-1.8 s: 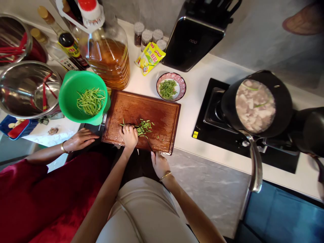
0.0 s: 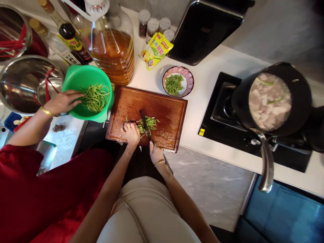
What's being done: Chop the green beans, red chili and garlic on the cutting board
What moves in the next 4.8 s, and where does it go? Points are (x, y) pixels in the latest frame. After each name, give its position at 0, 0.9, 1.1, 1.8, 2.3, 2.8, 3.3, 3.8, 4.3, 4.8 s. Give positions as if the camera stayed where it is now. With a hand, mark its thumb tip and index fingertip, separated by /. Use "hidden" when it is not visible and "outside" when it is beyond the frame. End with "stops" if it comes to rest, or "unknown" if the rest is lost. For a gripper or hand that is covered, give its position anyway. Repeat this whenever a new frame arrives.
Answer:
black cleaver: (145, 125) (142, 125) (144, 123) (138, 129) (167, 125) (148, 128) (138, 137) (134, 132) (145, 127) (155, 125)
left hand: (82, 102)/(85, 100) (98, 93)/(96, 93) (102, 98)/(99, 96) (96, 90)/(93, 91) (154, 135)/(153, 133) (134, 132)/(134, 131) (129, 127)/(127, 128) (129, 126)/(128, 127) (131, 132)/(129, 130) (137, 134)/(137, 133)
right hand: (151, 143)/(151, 142) (147, 143)/(149, 144) (151, 142)/(151, 144) (144, 143)/(146, 145) (170, 146)/(166, 148) (156, 147)/(155, 148) (145, 151)/(148, 153) (142, 147)/(146, 148) (152, 145)/(152, 147) (160, 145)/(158, 147)

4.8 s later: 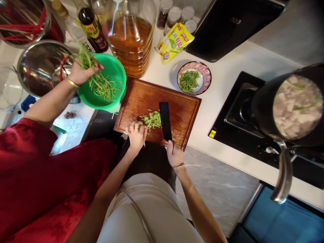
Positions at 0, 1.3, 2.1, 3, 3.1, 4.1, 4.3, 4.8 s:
black cleaver: (166, 122) (147, 123) (145, 127) (139, 127) (138, 126) (136, 125) (135, 124) (178, 128)
left hand: (146, 129)/(145, 128) (159, 89)/(154, 89) (138, 130)/(131, 121) (101, 68)/(103, 73) (97, 68)/(100, 72) (98, 64)/(99, 70) (106, 78)/(108, 83) (143, 118)/(140, 110)
right hand: (169, 142)/(166, 145) (153, 142)/(153, 143) (152, 146)/(153, 147) (147, 144)/(151, 146) (146, 143)/(150, 145) (143, 142)/(146, 145) (142, 140)/(145, 142) (179, 144)/(172, 151)

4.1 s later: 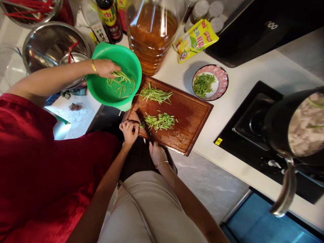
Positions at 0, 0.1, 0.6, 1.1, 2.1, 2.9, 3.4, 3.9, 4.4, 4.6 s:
black cleaver: (143, 125) (143, 124) (188, 133) (188, 140) (168, 143) (156, 135) (156, 127) (190, 139) (173, 132) (174, 133)
bunch of green beans: (159, 122) (159, 122) (163, 122) (165, 124) (163, 122) (163, 122) (163, 122) (167, 123) (169, 124) (175, 126)
left hand: (111, 55)/(111, 62) (118, 73)/(120, 78) (153, 120)/(150, 111) (156, 120)/(158, 112) (149, 131)/(147, 131) (141, 113)/(141, 111) (148, 129)/(147, 122) (168, 119)/(171, 112) (184, 126)/(185, 120) (160, 100)/(158, 103)
right hand: (149, 143)/(152, 146) (149, 141)/(151, 143) (187, 150)/(178, 156) (190, 156)/(180, 160) (176, 158)/(173, 159) (165, 149)/(167, 151) (166, 144)/(164, 145) (191, 155)/(182, 160) (174, 146)/(166, 152) (174, 146)/(167, 152)

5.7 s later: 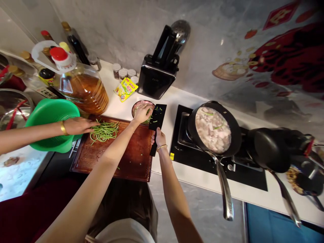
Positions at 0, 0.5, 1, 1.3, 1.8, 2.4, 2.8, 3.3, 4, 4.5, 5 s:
black cleaver: (157, 117) (157, 113) (154, 128) (139, 139) (133, 143) (129, 141) (131, 143) (133, 142) (132, 142) (130, 143) (128, 144)
bunch of green beans: (104, 131) (104, 131) (104, 131) (104, 131) (107, 128) (113, 148) (111, 149) (109, 149) (109, 149) (109, 150) (112, 148)
left hand: (153, 110)/(154, 108) (152, 116)/(154, 114) (122, 128)/(124, 125) (104, 141)/(110, 141) (111, 137)/(109, 120) (120, 154)/(116, 141) (104, 157)/(106, 152) (84, 135)/(85, 133) (98, 138)/(99, 137) (106, 124)/(108, 123) (120, 147)/(116, 133)
right hand: (158, 126)/(155, 133) (157, 121)/(154, 128) (152, 142)/(151, 149) (136, 158)/(139, 167) (132, 161)/(136, 170) (133, 158)/(136, 160) (134, 160)/(136, 162) (134, 159)/(137, 162) (134, 159)/(136, 161) (132, 160)/(134, 162) (131, 161)/(134, 162)

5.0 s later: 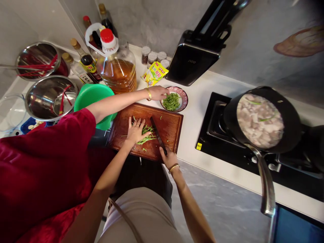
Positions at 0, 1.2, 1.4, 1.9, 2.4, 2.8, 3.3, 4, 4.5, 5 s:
black cleaver: (156, 132) (153, 137) (152, 136) (153, 136) (150, 136) (152, 135) (150, 134) (150, 142) (147, 139) (147, 134)
left hand: (151, 133)/(147, 121) (147, 143)/(147, 128) (147, 142)/(146, 128) (147, 141)/(144, 129) (147, 140)/(143, 129) (147, 140)/(143, 129) (148, 140)/(143, 129) (141, 134)/(141, 128) (141, 133)/(141, 132) (140, 134)/(140, 131)
right hand: (160, 148)/(162, 149) (159, 150)/(161, 154) (158, 149)/(159, 152) (161, 152)/(162, 157) (157, 148)/(158, 149) (160, 150)/(162, 155) (157, 149)/(158, 150) (156, 154)/(157, 156) (152, 149)/(153, 153) (154, 151)/(154, 155)

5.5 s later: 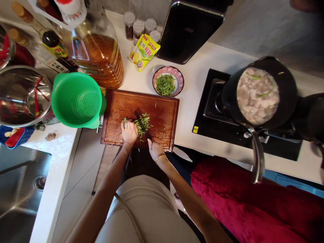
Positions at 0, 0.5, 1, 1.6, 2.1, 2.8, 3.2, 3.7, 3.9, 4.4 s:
black cleaver: (142, 126) (142, 128) (139, 126) (158, 120) (154, 126) (136, 128) (136, 125) (138, 122) (145, 121) (149, 128)
left hand: (135, 125)/(135, 123) (131, 125)/(130, 119) (133, 124)/(132, 123) (143, 138)/(147, 135) (136, 133)/(135, 132) (130, 124)/(128, 120) (130, 124)/(130, 122) (129, 124)/(129, 121) (128, 121)/(127, 118) (139, 137)/(134, 125)
right hand: (148, 139)/(149, 143) (150, 145)/(151, 148) (145, 140)/(146, 144) (163, 139)/(158, 145) (161, 145)/(157, 149) (142, 145)/(145, 148) (142, 141)/(145, 146) (144, 137)/(144, 141) (150, 139)/(147, 145) (154, 146)/(152, 148)

